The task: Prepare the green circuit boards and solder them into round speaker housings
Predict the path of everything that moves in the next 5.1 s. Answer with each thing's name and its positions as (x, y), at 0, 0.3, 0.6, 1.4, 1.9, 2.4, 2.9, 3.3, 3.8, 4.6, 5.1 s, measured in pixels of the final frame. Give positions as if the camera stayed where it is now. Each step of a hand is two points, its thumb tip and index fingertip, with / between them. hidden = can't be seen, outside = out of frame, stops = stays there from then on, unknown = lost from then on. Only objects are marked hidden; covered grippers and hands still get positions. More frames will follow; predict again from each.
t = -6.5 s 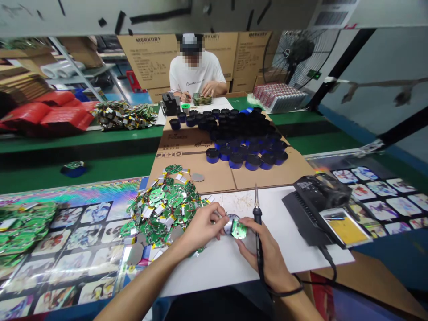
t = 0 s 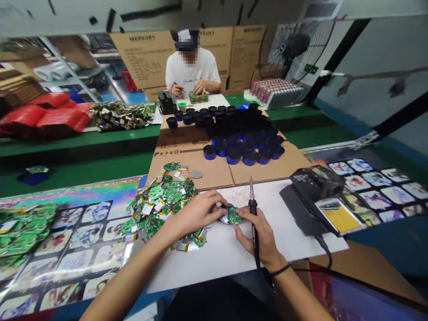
black soldering iron: (254, 223) (248, 223) (246, 224) (249, 211) (246, 212) (247, 213) (248, 224) (248, 222) (280, 230) (267, 231) (266, 231)
green circuit board: (234, 217) (230, 217) (228, 219) (225, 218) (223, 218) (226, 214) (226, 216) stops
left hand: (227, 209)/(228, 205) (229, 209)/(226, 212) (226, 215)/(223, 218) (225, 215)/(223, 217) (224, 213)/(223, 216) (227, 219)/(225, 219) (221, 217)/(222, 220) (221, 220)/(223, 223) stops
right hand: (239, 223)/(238, 214) (235, 224)/(232, 215) (234, 226)/(229, 219) (229, 214)/(235, 202) (230, 218)/(231, 209) (230, 219)/(233, 210) (233, 229)/(231, 219) (237, 231)/(233, 220) (271, 225)/(271, 221) (255, 230)/(257, 228) (255, 229)/(256, 227)

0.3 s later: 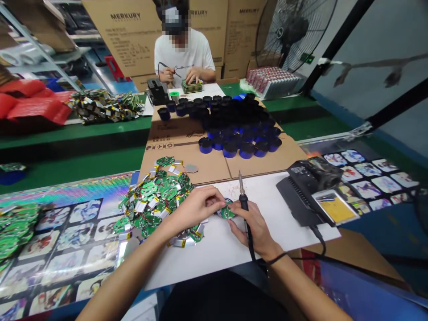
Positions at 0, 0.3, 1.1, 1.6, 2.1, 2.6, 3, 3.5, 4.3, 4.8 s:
black soldering iron: (246, 217) (244, 219) (247, 206) (244, 207) (245, 208) (245, 218) (246, 217) (278, 224) (265, 224) (264, 225)
left hand: (226, 204)/(224, 207) (224, 210)/(220, 213) (223, 210)/(221, 212) (221, 208)/(220, 211) (225, 214)/(223, 214) (218, 212)/(220, 216) (219, 215)/(220, 218) stops
right hand: (233, 218)/(230, 210) (232, 221)/(227, 214) (226, 209)/(233, 196) (227, 213)/(229, 204) (228, 213)/(231, 205) (231, 223)/(228, 214) (235, 225)/(230, 215) (270, 219)/(269, 215) (253, 224)/(255, 221) (253, 223)/(254, 221)

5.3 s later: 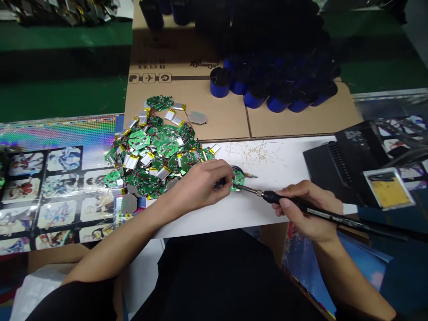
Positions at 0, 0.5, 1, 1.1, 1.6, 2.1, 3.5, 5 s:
black soldering iron: (291, 202) (301, 204) (294, 212) (293, 212) (293, 209) (314, 200) (265, 178) (290, 230)
left hand: (227, 182)/(231, 186) (227, 183)/(231, 187) (228, 181)/(231, 187) (227, 181)/(232, 187) (227, 181)/(232, 186) (227, 182)/(231, 187) (239, 184)/(240, 181) (236, 187)/(240, 186)
right hand: (277, 199)/(279, 197) (284, 202)/(294, 189) (276, 206)/(278, 202) (275, 205)/(276, 202) (275, 203)/(275, 201) (303, 201)/(305, 186) (246, 184)/(246, 174) (277, 224)/(279, 216)

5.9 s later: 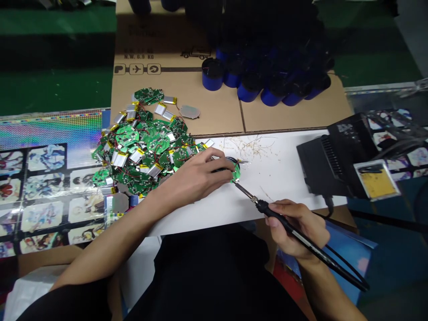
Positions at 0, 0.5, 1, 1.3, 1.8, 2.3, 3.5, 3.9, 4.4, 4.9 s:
black soldering iron: (281, 220) (281, 222) (283, 224) (306, 228) (287, 202) (280, 202) (235, 169) (276, 168) (350, 176) (323, 177)
green circuit board: (235, 173) (236, 172) (236, 172) (236, 173) (237, 172) (240, 165) outside stops
round blue speaker housing: (231, 167) (231, 166) (231, 166) (231, 166) (233, 167) (227, 166) outside stops
green circuit board: hidden hidden hidden hidden hidden hidden (204, 161) (231, 153) (265, 155) (255, 156)
round blue speaker housing: (213, 74) (213, 74) (213, 74) (213, 74) (213, 74) (213, 74) (213, 74) (201, 44) (239, 196) (242, 198)
left hand: (229, 182)/(233, 181) (229, 181)/(233, 182) (229, 182)/(233, 182) (230, 181)/(232, 180) (230, 182)/(234, 179) (231, 178)/(225, 165) (195, 73)/(188, 42) (212, 74)/(199, 34) (235, 208)/(247, 182) (270, 164)/(259, 143)
right hand: (267, 214)/(269, 207) (268, 214)/(269, 208) (270, 216)/(271, 209) (290, 218)/(297, 211) (277, 199)/(279, 192) (269, 199)/(271, 193) (217, 171)/(215, 169) (244, 166)/(255, 158) (292, 169)/(327, 158) (268, 183)/(301, 159)

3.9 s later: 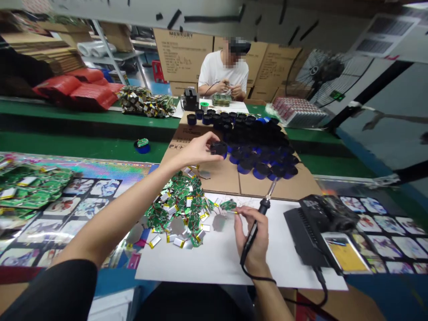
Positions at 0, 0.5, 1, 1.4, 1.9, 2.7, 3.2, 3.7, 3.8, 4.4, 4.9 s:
black soldering iron: (257, 221) (292, 228) (281, 229) (281, 230) (288, 246) (249, 241) (250, 242) (255, 230) (253, 228) (270, 236) (295, 258)
green circuit board: (228, 205) (246, 208) (241, 208) (250, 218) (259, 236) (230, 230) stops
round blue speaker housing: (219, 150) (232, 243) (232, 241) (232, 241) (228, 230) (225, 228) (229, 226) stops
left hand: (222, 161)/(219, 145) (228, 256)/(239, 232) (249, 215)/(245, 201) (231, 223)/(240, 212) (232, 243)/(236, 228) (228, 221)/(224, 225) (228, 221)/(223, 224) (228, 224)/(227, 225) (228, 224)/(227, 226) (226, 233)/(227, 237) (222, 231)/(225, 236)
right hand: (237, 217)/(243, 211) (264, 221)/(276, 215) (251, 232)/(264, 213) (247, 233)/(264, 218) (257, 248)/(273, 233) (235, 243)/(233, 231) (234, 245)/(232, 234) (234, 231)/(240, 224) (233, 228)/(239, 222) (254, 238)/(254, 232) (281, 246)/(280, 246)

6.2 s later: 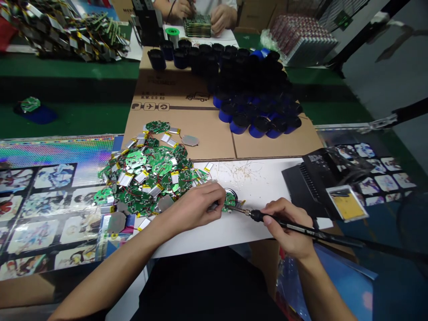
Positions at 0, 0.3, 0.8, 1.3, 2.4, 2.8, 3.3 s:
black soldering iron: (280, 222) (283, 224) (268, 214) (251, 199) (254, 212) (267, 216) (284, 253)
left hand: (220, 204)/(222, 210) (218, 205)/(222, 210) (220, 205)/(223, 209) (228, 205)/(229, 206) stops
right hand: (262, 214)/(263, 215) (269, 217)/(270, 217) (256, 216)/(250, 199) (234, 207)/(233, 191) (235, 210)/(236, 202) (252, 215)/(251, 204) (270, 244)/(272, 239)

